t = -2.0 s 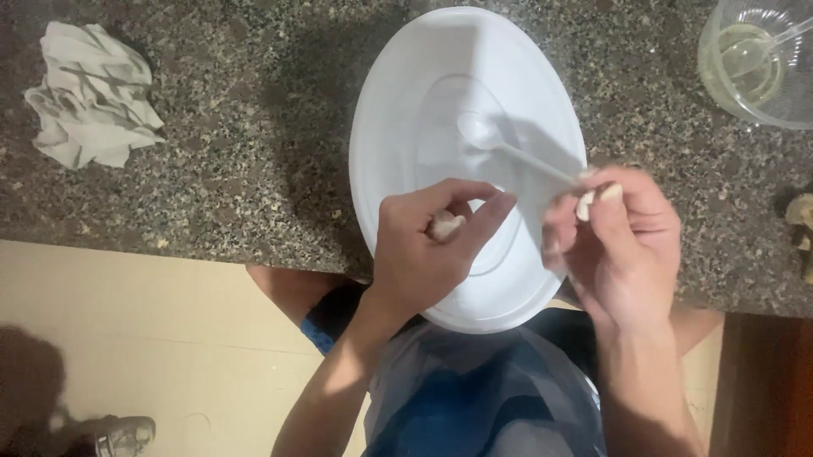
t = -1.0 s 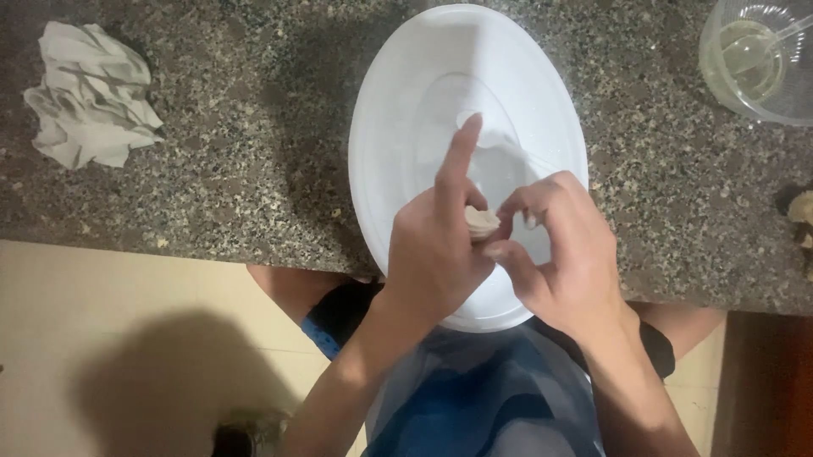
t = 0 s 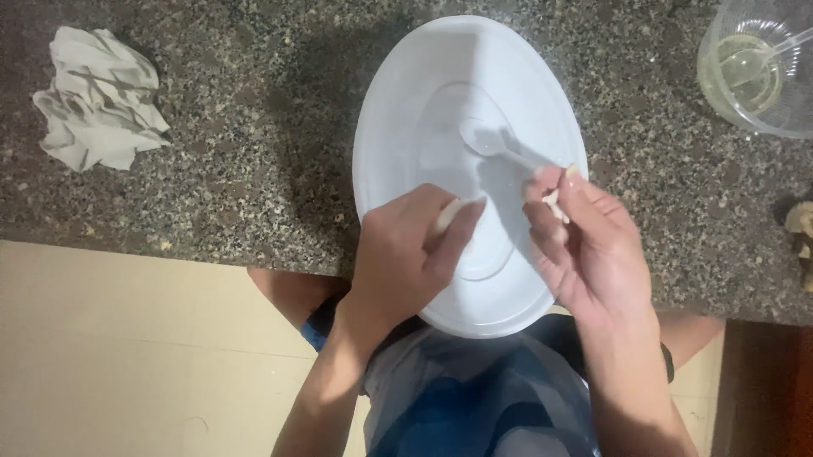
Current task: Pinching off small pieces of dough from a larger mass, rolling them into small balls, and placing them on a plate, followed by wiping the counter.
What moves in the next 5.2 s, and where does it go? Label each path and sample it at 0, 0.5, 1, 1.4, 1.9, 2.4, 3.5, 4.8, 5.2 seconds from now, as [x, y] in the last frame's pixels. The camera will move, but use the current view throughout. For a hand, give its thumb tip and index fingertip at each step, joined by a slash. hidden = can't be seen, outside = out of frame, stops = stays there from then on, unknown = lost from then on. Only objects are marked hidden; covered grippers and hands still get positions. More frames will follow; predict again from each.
large lump of white dough: [448, 215] [430, 205] [426, 207] [413, 204] [410, 202] [440, 179] [438, 170] [435, 177] [411, 185]
white plastic spoon: [513, 154] [513, 154] [513, 154] [513, 154] [513, 154] [499, 151] [499, 171] stops
small white dough ball: [555, 206] [547, 205] [539, 205] [573, 202] [560, 218] [508, 182] [595, 241] [570, 227] [587, 213]
left hand: [477, 211]/[456, 226] [459, 192]/[421, 238] [457, 193]/[426, 237] [444, 191]/[409, 238] [443, 187]/[407, 236] [467, 165]/[429, 206] [456, 147]/[427, 195] [459, 150]/[439, 199] [383, 132]/[419, 154]
right hand: [568, 178]/[535, 186] [591, 160]/[551, 197] [544, 197]/[512, 207] [589, 213]/[560, 175] [550, 229]/[555, 201] [515, 192]/[511, 169] [601, 245]/[598, 214] [583, 238]/[573, 199] [620, 212]/[591, 194]

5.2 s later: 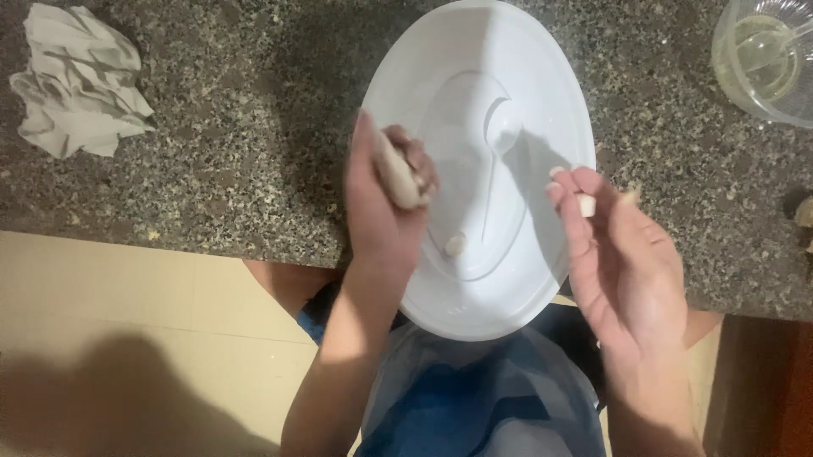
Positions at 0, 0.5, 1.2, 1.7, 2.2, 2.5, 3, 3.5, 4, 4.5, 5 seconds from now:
large lump of white dough: [400, 175] [426, 163] [436, 252] [431, 243] [426, 232] [392, 223] [387, 220] [407, 236] [455, 259] [464, 263] [486, 258]
small white dough ball: [584, 204] [543, 220] [485, 242] stops
small white dough ball: hidden hidden hidden hidden [581, 229] [566, 271] hidden hidden hidden hidden hidden
left hand: [370, 118]/[408, 142] [401, 132]/[422, 114] [439, 186]/[468, 210] [520, 249]/[491, 290] [423, 181]/[450, 219] [377, 166]/[421, 180] [369, 159]/[402, 199] [341, 188]/[441, 169] [422, 271]/[464, 135] [437, 241]/[470, 189] [475, 229]/[506, 217]
right hand: [618, 205]/[589, 186] [479, 279]/[481, 256] [485, 251]/[494, 231] [513, 251]/[526, 245] [568, 243]/[571, 200] [528, 292]/[542, 271] [459, 265]/[443, 228] [463, 266]/[471, 211] [458, 273]/[504, 268] [455, 269]/[508, 270] [521, 220]/[536, 262]

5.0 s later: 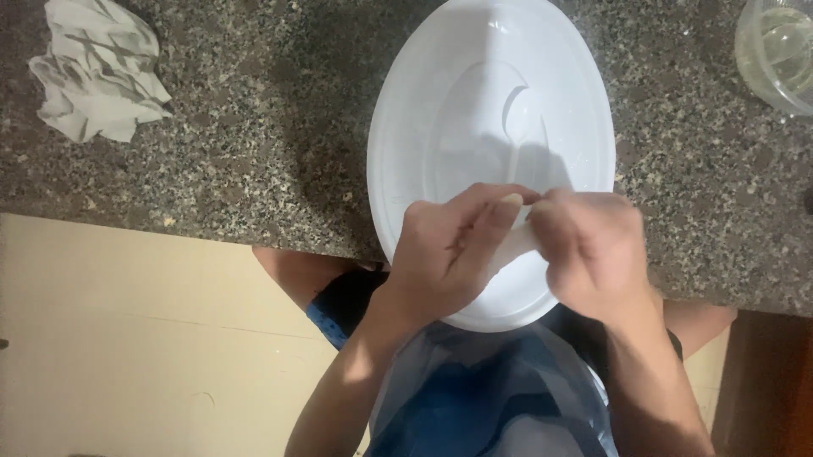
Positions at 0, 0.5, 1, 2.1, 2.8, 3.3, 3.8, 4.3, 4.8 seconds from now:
large lump of white dough: [511, 244] [467, 234] [448, 230] [413, 223] [399, 217] [409, 216] [487, 259] [485, 260] [502, 248]
small white dough ball: hidden hidden [563, 199] [596, 197] [575, 220] hidden hidden hidden hidden
left hand: [504, 211]/[533, 202] [521, 224]/[509, 193] [502, 208]/[493, 200] [398, 155]/[431, 178] [382, 143]/[412, 176] [391, 147]/[421, 183] [440, 194]/[525, 232] [398, 208]/[438, 102] [467, 283]/[445, 119]
right hand: [546, 206]/[560, 250] [597, 161]/[562, 176] [574, 204]/[559, 156] [595, 200]/[592, 166] [581, 231]/[574, 186] [476, 285]/[475, 254] [510, 219]/[517, 214] [511, 318]/[501, 233] [498, 261]/[531, 257]

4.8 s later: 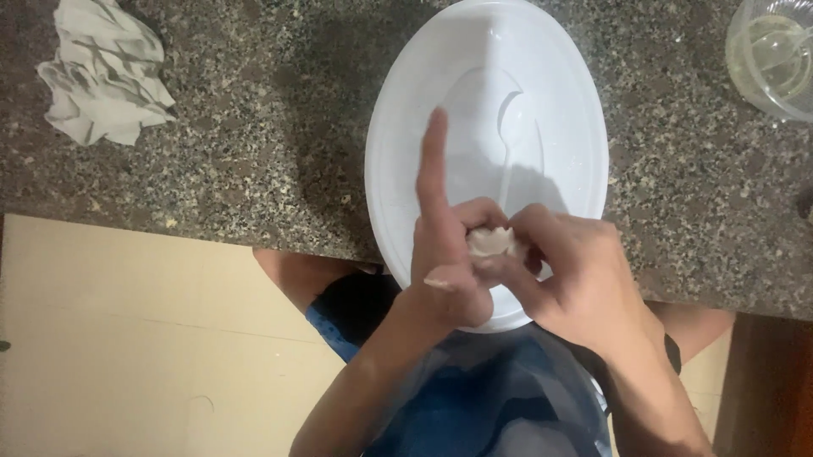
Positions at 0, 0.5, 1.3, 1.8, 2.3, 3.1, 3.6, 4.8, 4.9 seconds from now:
large lump of white dough: [492, 246] [516, 230] [518, 265] [512, 266] [449, 228] [421, 203] [423, 207] [407, 201] [404, 201]
small white dough ball: hidden hidden hidden hidden [656, 155] [547, 181] [582, 183] [513, 269] [496, 273]
left hand: [452, 274]/[436, 120] [550, 319]/[529, 160] [564, 292]/[511, 257] [530, 274]/[503, 265] [500, 215]/[470, 244] [476, 183]/[463, 213] [479, 186]/[466, 216] [456, 180]/[445, 216] [455, 180]/[443, 215]
right hand: [489, 260]/[522, 257] [546, 198]/[561, 247] [525, 308]/[559, 248] [482, 282]/[557, 264] [697, 121]/[603, 162] [599, 169]/[518, 153] [586, 192]/[589, 155] [498, 297]/[494, 256] [502, 291]/[486, 258]

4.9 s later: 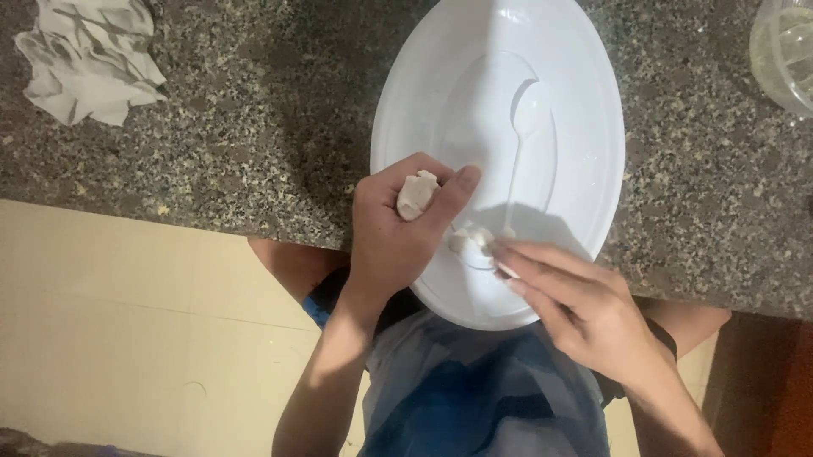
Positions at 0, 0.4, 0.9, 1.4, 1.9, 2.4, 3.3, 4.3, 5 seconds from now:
large lump of white dough: [417, 194] [421, 190] [456, 193] [531, 229] [545, 229] [563, 233] [504, 219] [505, 218] [507, 229]
small white dough ball: [506, 269] [499, 289] [506, 287] stops
small white dough ball: hidden hidden hidden hidden hidden hidden [659, 219] [597, 204] [614, 201]
left hand: [473, 173]/[458, 210] [474, 171]/[456, 205] [510, 185]/[490, 188] [538, 234]/[538, 129] [552, 230]/[566, 206] [562, 204]/[552, 241] [492, 164]/[499, 233] [498, 161]/[488, 240] [484, 166]/[528, 226]
right hand: [515, 290]/[499, 255] [488, 306]/[501, 288] [570, 341]/[518, 279] [552, 221]/[573, 255] [621, 174]/[602, 237] [568, 253]/[548, 236] [678, 173]/[659, 225] [611, 195]/[585, 174] [600, 209]/[611, 159]

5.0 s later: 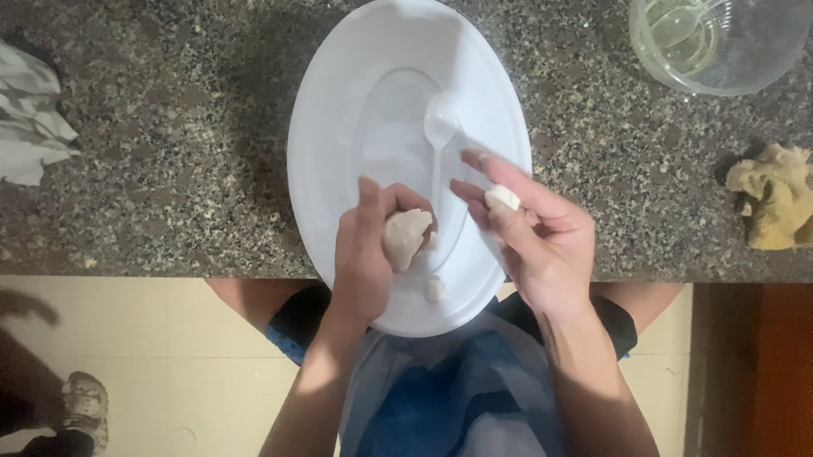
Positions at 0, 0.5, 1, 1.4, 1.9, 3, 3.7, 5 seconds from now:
large lump of white dough: [405, 237] [414, 247] [410, 243] [402, 181] [397, 189] hidden [457, 275] [382, 318]
small white dough ball: [502, 198] [477, 218] [471, 264] [435, 167] [494, 184] [520, 256] [521, 273] [471, 248]
left hand: [367, 181]/[431, 231] [464, 221]/[481, 207] [463, 218]/[465, 250] [390, 111]/[411, 130] [387, 120]/[406, 171] [513, 257]/[521, 247] [522, 272]/[529, 254] [397, 266]/[416, 279]
right hand: [491, 207]/[493, 159] [473, 217]/[486, 214] [505, 230]/[464, 202] [457, 102]/[440, 109] [526, 146]/[459, 148] [513, 278]/[517, 237] [523, 276]/[541, 246] [462, 267]/[476, 243]

